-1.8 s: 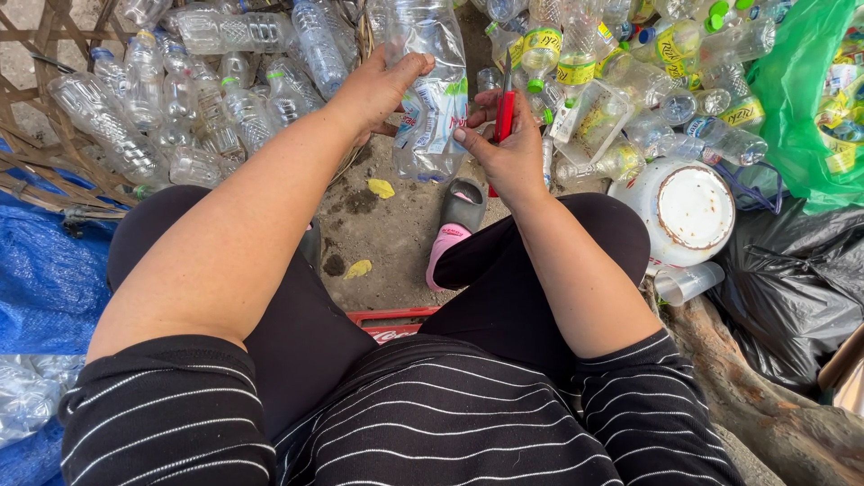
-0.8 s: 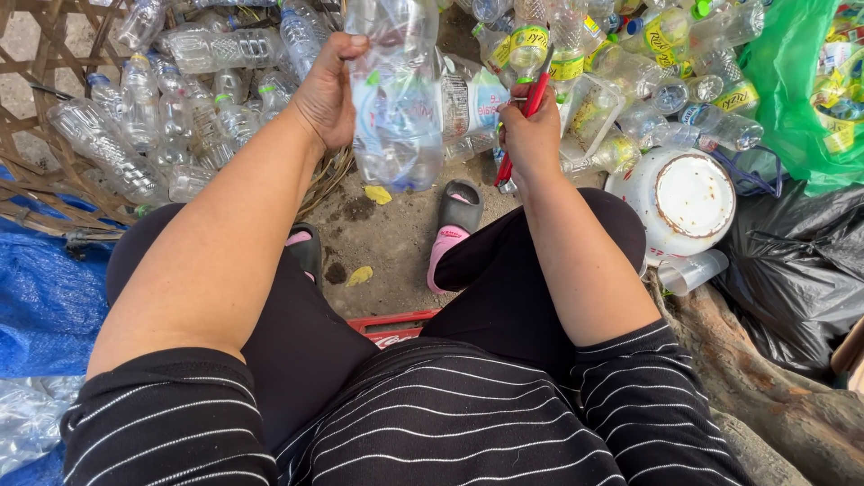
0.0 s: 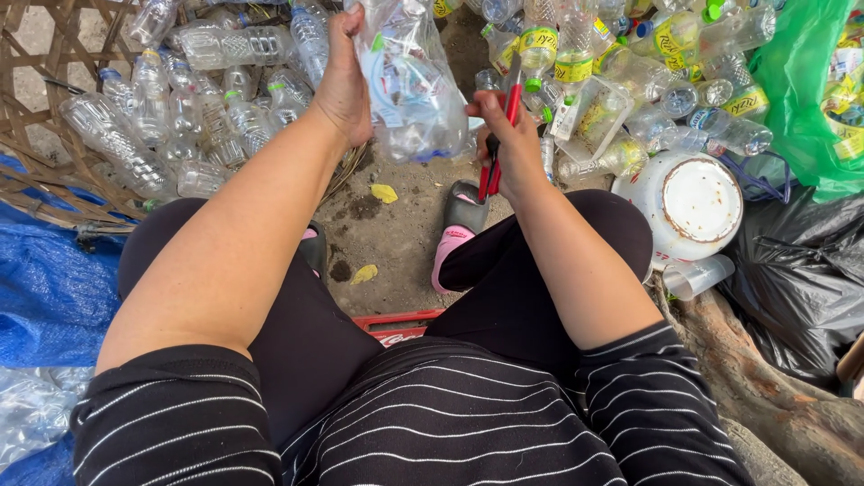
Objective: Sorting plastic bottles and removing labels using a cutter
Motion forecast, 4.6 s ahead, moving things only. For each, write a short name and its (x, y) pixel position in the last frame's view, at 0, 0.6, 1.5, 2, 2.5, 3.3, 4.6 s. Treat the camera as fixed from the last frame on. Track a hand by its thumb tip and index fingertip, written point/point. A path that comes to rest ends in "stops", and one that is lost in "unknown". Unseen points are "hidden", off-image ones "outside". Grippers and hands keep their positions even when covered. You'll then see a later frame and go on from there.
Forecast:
red utility cutter: (504, 124) (498, 127) (464, 119) (464, 110) (479, 108) (477, 110) (472, 138)
large clear Le Minerale bottle: (409, 74) (424, 66) (393, 61) (384, 62) (406, 65) (410, 65) (413, 63)
light blue Le Minerale label: (398, 84) (419, 89) (363, 130) (381, 142) (410, 146) (412, 145) (394, 98)
left hand: (349, 9)/(416, 10) (427, 105)/(404, 87) (349, 90)/(352, 86) (397, 73)/(360, 84) (382, 78)/(373, 99) (372, 71)/(365, 78) (377, 84)/(382, 82)
right hand: (490, 104)/(481, 99) (491, 105)/(479, 89) (464, 78)/(454, 86) (429, 105)/(450, 75) (429, 116)/(465, 70) (424, 121)/(464, 75) (474, 93)/(468, 100)

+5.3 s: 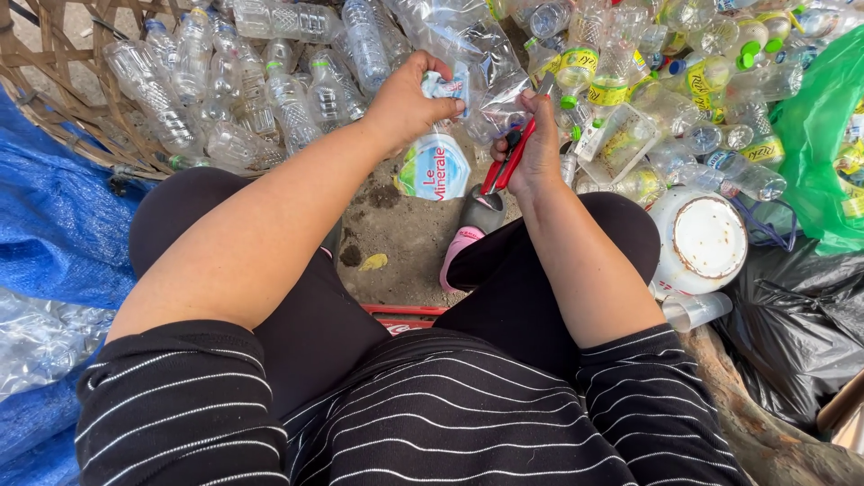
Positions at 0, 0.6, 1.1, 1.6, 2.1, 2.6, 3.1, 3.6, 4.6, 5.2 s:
red utility cutter: (517, 140) (551, 130) (473, 112) (482, 88) (479, 78) (635, 91) (760, 219) (824, 232) (617, 97) (659, 99)
large clear Le Minerale bottle: (466, 57) (520, 69) (389, 46) (462, 28) hidden hidden hidden hidden hidden hidden
light blue Le Minerale label: (435, 146) (443, 20) (375, 40) (430, 131) (444, 86) (577, 106) (738, 192) (842, 205) hidden hidden
clear Rizki bottle: (581, 51) (581, 51) (581, 51) (581, 51) (581, 51) (581, 51) (581, 51) (581, 51) (581, 51) (622, 46)
green bottle cap: (568, 103) (568, 103) (568, 103) (568, 103) (568, 103) (568, 103) (568, 103) (568, 103) (568, 103) (634, 92)
yellow Rizki label: (578, 61) (578, 61) (578, 61) (578, 61) (578, 61) (578, 61) (578, 61) (578, 61) (578, 61) (626, 59)
left hand: (455, 112)/(444, 79) (378, 45)/(404, 31) outside (427, 73)/(436, 61) (428, 39)/(417, 43) (581, 58)/(574, 65) (526, 96)/(519, 99) (526, 98)/(521, 100) (554, 138)/(550, 119) (554, 117)/(558, 77)
right hand: (534, 95)/(521, 101) (563, 89)/(549, 94) (484, 62)/(461, 65) (438, 86)/(472, 52) (429, 103)/(462, 45) (585, 104)/(607, 86) (751, 201)/(753, 202) (860, 216)/(849, 215) (588, 100)/(602, 99) (630, 86)/(635, 98)

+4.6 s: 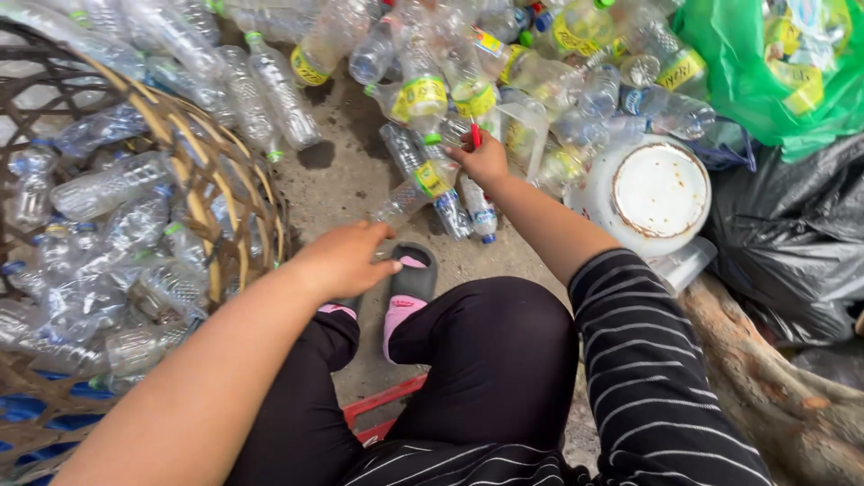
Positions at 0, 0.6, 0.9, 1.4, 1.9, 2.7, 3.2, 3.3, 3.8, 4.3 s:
red utility cutter: (475, 136) (501, 142) (529, 222) (558, 234) (624, 312) (489, 281) (381, 290) (378, 293) (378, 317) (384, 302)
clear Rizki bottle: (421, 84) (432, 118) (418, 207) (447, 256) (394, 208) (353, 218) (348, 220) (346, 220) (327, 208) (323, 246)
green bottle cap: (432, 139) (471, 151) (491, 207) (520, 261) hidden hidden hidden hidden hidden hidden
yellow Rizki label: (423, 96) (443, 124) (410, 211) (437, 260) (400, 205) (348, 191) (340, 197) (338, 197) (316, 182) (318, 203)
left hand: (393, 269)/(387, 240) (382, 248)/(369, 200) (392, 250)/(384, 162) (402, 284)/(421, 215) (393, 259)/(373, 185) (365, 248)/(339, 176) (359, 251)/(328, 178) (359, 254)/(327, 179) (341, 236)/(310, 174) (327, 255)/(330, 208)
right hand: (448, 154)/(463, 144) (465, 143)/(479, 149) (499, 203)/(506, 215) (531, 265)/(530, 238) (604, 297)/(614, 302) (489, 247)/(477, 227) (379, 268)/(367, 252) (378, 268)/(365, 256) (375, 290)/(367, 283) (366, 294)/(372, 231)

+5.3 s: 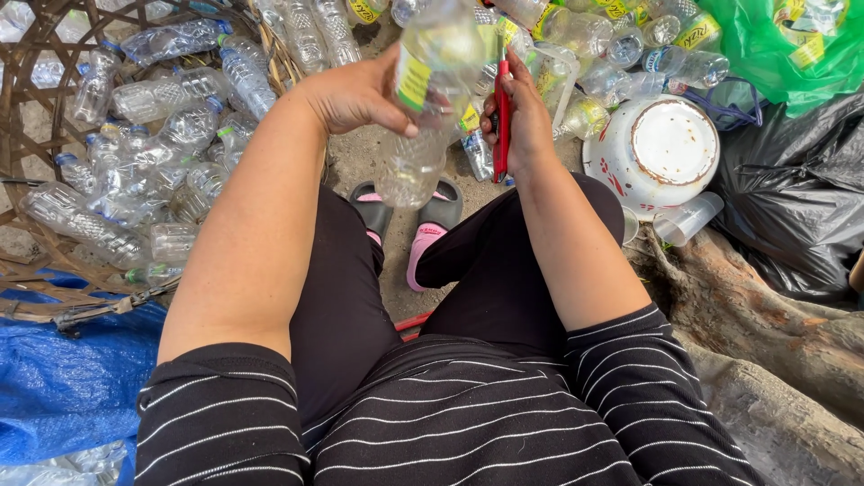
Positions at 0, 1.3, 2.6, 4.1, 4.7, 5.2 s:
red utility cutter: (502, 113) (505, 98) (504, 98) (695, 224) (667, 264) (745, 127)
clear Rizki bottle: (427, 97) (436, 81) (402, 111) (188, 169) (214, 134) (215, 139)
yellow Rizki label: (429, 74) (446, 51) (463, 86) (668, 197) (648, 237) (706, 106)
left hand: (403, 137)/(443, 57) (450, 110)/(398, 28) (433, 149)/(433, 85) (186, 122)/(193, 129) (221, 142)/(190, 160) (209, 148)/(201, 151)
right hand: (511, 79)/(505, 44) (473, 85)/(484, 71) (471, 99)/(483, 91) (682, 204)/(697, 193) (653, 248)/(667, 236) (730, 114)/(740, 110)

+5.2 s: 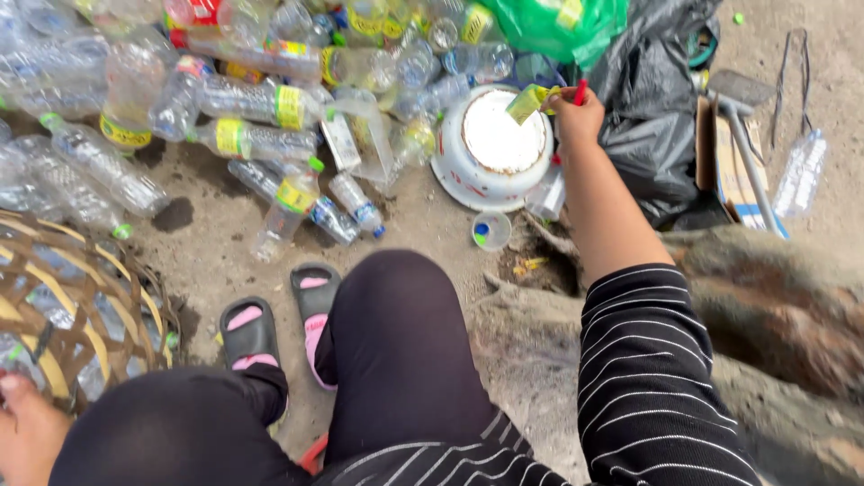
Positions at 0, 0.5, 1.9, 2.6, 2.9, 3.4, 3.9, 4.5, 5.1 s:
red utility cutter: (572, 108) (649, 17) (519, 205) (307, 263) (273, 283) (309, 253) (344, 230) (375, 194) (421, 181)
yellow Rizki label: (531, 101) outside hidden hidden hidden hidden hidden hidden hidden
clear Aqua bottle: hidden hidden (467, 105) (229, 201) (215, 211) (224, 216) (267, 237) (258, 246) (230, 233)
blue Aqua label: hidden hidden (445, 76) (221, 186) (206, 192) (215, 187) (263, 212) (278, 202) (347, 172)
left hand: (7, 387)/(8, 386) (16, 381)/(17, 365) (297, 218)/(271, 174) (242, 232)/(209, 161) (229, 232)/(185, 163) (223, 236)/(206, 169) (269, 255)/(266, 198) (252, 280)/(260, 193) (259, 246)/(201, 208)
right hand: (554, 101)/(561, 94) outside (527, 154)/(513, 152) (295, 231)/(282, 194) (256, 245)/(246, 211) (291, 229)/(282, 206) (295, 226)/(314, 191) (351, 172)/(351, 175) (403, 149)/(407, 151)

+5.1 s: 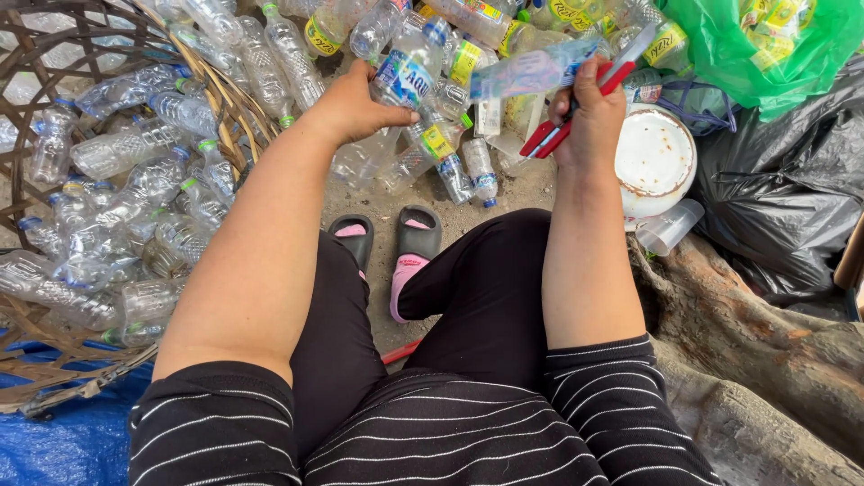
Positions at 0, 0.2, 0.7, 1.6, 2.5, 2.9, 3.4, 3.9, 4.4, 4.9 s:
red utility cutter: (587, 97) (572, 100) (515, 113) (510, 115) (515, 109) (563, 86) (772, 57) (767, 46) (539, 102) (490, 44)
clear Aqua bottle: (389, 103) (415, 89) (457, 93) (461, 80) (448, 106) (405, 75) (450, 104) (444, 88) (284, 47) (209, 70)
blue Aqua label: (520, 73) (492, 82) (465, 80) (476, 80) (491, 92) (539, 65) hidden hidden hidden hidden
left hand: (412, 120)/(370, 74) (442, 103)/(396, 60) (468, 133)/(438, 60) (460, 125)/(433, 35) (472, 81)/(443, 64) (418, 41)/(396, 46) (470, 92)/(447, 75) (454, 84)/(440, 57) (305, 55)/(247, 15) (232, 65)/(172, 42)
right hand: (588, 59)/(585, 66) (553, 74)/(556, 64) (492, 89)/(498, 70) (480, 92)/(501, 63) (488, 94)/(496, 83) (544, 68)/(545, 71) (769, 69)/(772, 65) (756, 74)/(789, 33) (518, 110)/(529, 99) (486, 67)/(492, 59)

